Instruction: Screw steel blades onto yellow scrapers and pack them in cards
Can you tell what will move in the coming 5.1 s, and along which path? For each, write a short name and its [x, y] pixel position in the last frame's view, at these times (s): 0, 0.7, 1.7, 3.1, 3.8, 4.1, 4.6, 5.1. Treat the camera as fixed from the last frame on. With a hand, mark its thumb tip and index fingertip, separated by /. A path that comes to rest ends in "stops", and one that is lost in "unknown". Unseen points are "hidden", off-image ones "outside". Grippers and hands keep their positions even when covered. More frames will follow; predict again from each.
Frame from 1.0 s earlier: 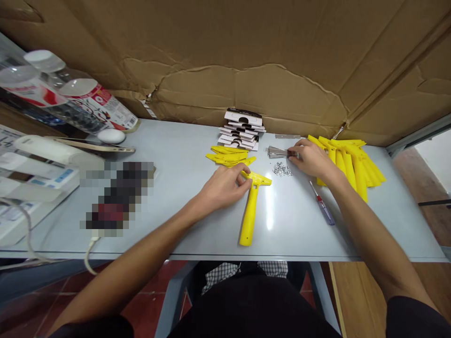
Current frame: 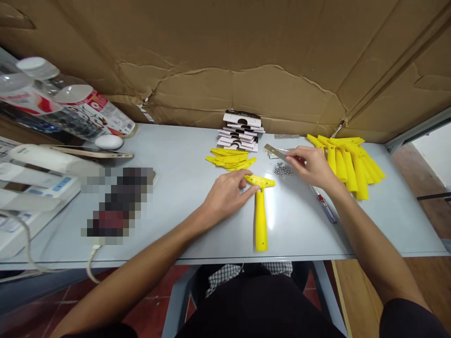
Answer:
yellow scraper handle: [261, 210] [262, 213] [263, 216] [265, 221] stops
steel blade: [277, 153] [270, 172] [270, 176] [261, 182] [259, 183] stops
left hand: [255, 187]/[253, 178] [249, 181]/[250, 176] [257, 182]/[255, 177] [255, 181]/[251, 181] [254, 182]/[241, 174] [251, 181]/[239, 173] [252, 185]/[245, 175] [221, 167]/[230, 159]
right hand: [287, 158]/[283, 163] [279, 176]/[277, 178] [278, 179]/[273, 180] [270, 185]/[270, 185] [271, 186]/[271, 183] [268, 182]/[268, 178] [268, 184]/[267, 181] [268, 185]/[267, 182]

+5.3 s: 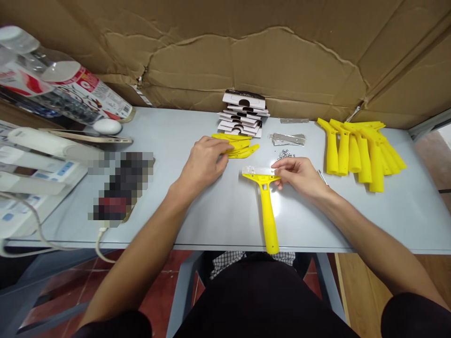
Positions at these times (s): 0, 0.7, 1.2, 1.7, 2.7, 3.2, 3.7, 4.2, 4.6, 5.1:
yellow scraper handle: [268, 211] [268, 211] [269, 210] [270, 208] [270, 209] [270, 209] [271, 208] [275, 207] stops
steel blade: [259, 171] [259, 170] [270, 171] [267, 166] hidden hidden hidden [266, 166] stops
yellow clamp plate: hidden [231, 138] [253, 163] [262, 171] [263, 174] [263, 176] [262, 174] [265, 174] stops
left hand: [226, 154]/[236, 150] [229, 146]/[232, 125] [251, 161]/[243, 153] [256, 165]/[249, 163] [261, 169]/[248, 165] [262, 171]/[247, 161] [264, 172]/[250, 163] [260, 171]/[256, 174] stops
right hand: [272, 174]/[271, 170] [273, 174]/[271, 170] [273, 173]/[272, 169] [275, 170]/[273, 167] [273, 169]/[274, 169] [273, 168]/[273, 168] [270, 167]/[273, 167] [273, 169]/[275, 166] [270, 174]/[273, 166] [273, 173]/[277, 163]

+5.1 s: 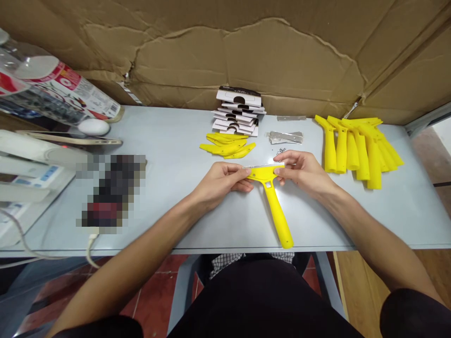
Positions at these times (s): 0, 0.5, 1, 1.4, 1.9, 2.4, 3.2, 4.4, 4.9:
yellow scraper handle: [276, 207] [273, 212] [273, 213] [273, 212] [274, 213] [274, 213] [275, 213] stops
steel blade: [266, 165] [266, 170] [265, 171] [265, 171] [265, 171] [266, 171] [266, 172] [257, 173] [257, 173]
yellow clamp plate: [264, 173] [266, 178] [265, 178] [266, 178] [266, 179] [267, 178] [268, 179] [261, 181] [262, 182]
small screw: hidden hidden hidden hidden hidden hidden [291, 164] [258, 179] [258, 179]
left hand: [255, 170]/[254, 176] [257, 178]/[254, 184] [258, 177]/[254, 184] [258, 177]/[254, 184] [256, 176]/[254, 184] [257, 176]/[255, 184] [256, 177]/[254, 184] [259, 177]/[255, 187] [261, 179]/[256, 186]
right hand: [271, 173]/[275, 162] [285, 166]/[282, 162] [302, 161]/[296, 164] [298, 163]/[294, 167] [298, 160]/[296, 166] [299, 158]/[298, 165] [299, 164]/[294, 167] [262, 178]/[258, 181] [261, 178]/[257, 183]

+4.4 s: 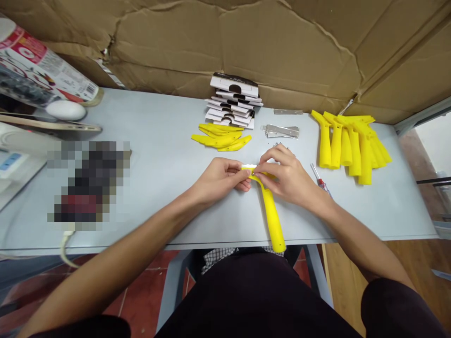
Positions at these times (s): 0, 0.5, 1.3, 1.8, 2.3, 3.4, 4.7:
right hand: [257, 172]/[253, 175] [257, 172]/[252, 177] [266, 175]/[254, 181] [265, 176]/[252, 182] [257, 172]/[254, 176] [270, 172]/[253, 177] [274, 163]/[263, 160]

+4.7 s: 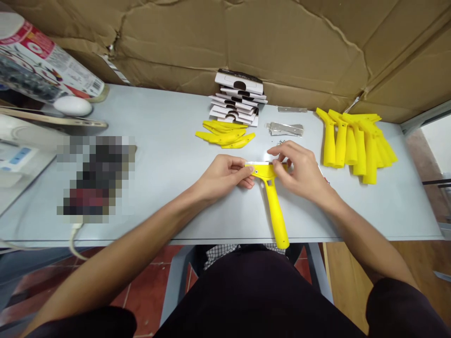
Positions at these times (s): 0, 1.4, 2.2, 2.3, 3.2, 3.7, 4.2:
yellow scraper handle: [275, 206] [277, 176] [269, 179] [265, 176] [255, 179] [252, 179] [250, 179]
steel blade: [261, 163] [288, 141] hidden hidden hidden [274, 139] [272, 139]
yellow clamp plate: [264, 171] [287, 149] [278, 149] [276, 149] [278, 146] [272, 147] [270, 148]
small screw: [256, 172] hidden hidden hidden hidden [263, 144] [260, 146]
left hand: [258, 169]/[254, 178] [279, 143]/[276, 132] [275, 172]/[271, 144] [270, 171]/[273, 147] [275, 169]/[274, 153] [279, 165]/[266, 165] [275, 167]/[266, 170]
right hand: [277, 160]/[266, 157] [290, 158]/[289, 146] [282, 154]/[287, 144] [282, 154]/[286, 144] [305, 127]/[296, 136] [304, 151]/[296, 153] [302, 152]/[296, 157]

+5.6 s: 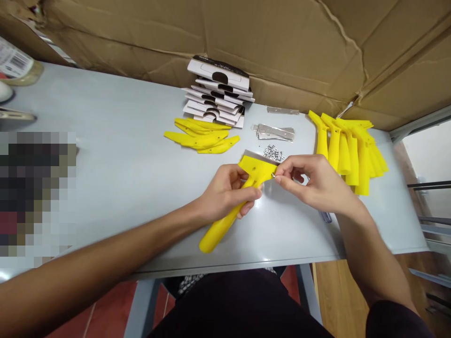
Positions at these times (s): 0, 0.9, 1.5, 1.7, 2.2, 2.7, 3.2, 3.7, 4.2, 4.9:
steel blade: [261, 158] [261, 157] [253, 147] [253, 147] [254, 148] [255, 149] [256, 148] [253, 149] [255, 149] [257, 155]
yellow clamp plate: [259, 168] [258, 167] [252, 157] [252, 158] [252, 158] [254, 158] [254, 158] [251, 159] [252, 158] [254, 164]
small screw: [254, 169] [253, 168] [241, 154] [242, 156] [243, 156] [243, 156] [244, 156] [241, 158] [241, 156] [247, 161]
small screw: [273, 176] [272, 175] [266, 164] [266, 164] [267, 165] [267, 165] [268, 165] [266, 166] [266, 165] [268, 169]
small screwdriver with clear and red handle: [324, 213] [324, 213] [324, 213] [324, 213] [324, 213] [324, 213] [328, 207] hidden [350, 222] [362, 231]
left hand: [268, 197]/[258, 194] [265, 197]/[257, 194] [261, 183]/[251, 183] [260, 183]/[251, 184] [262, 184]/[253, 183] [262, 185]/[251, 186] [260, 185]/[251, 186] [259, 184]/[250, 183] [259, 184]/[251, 184] [265, 191]/[252, 185]
right hand: [277, 180]/[278, 185] [273, 176]/[280, 179] [316, 185]/[325, 187] [315, 176]/[320, 179] [320, 163]/[317, 160] [320, 180]/[323, 175] [316, 201]/[306, 191] [313, 173]/[301, 162] [311, 181]/[293, 178] [307, 177]/[296, 174]

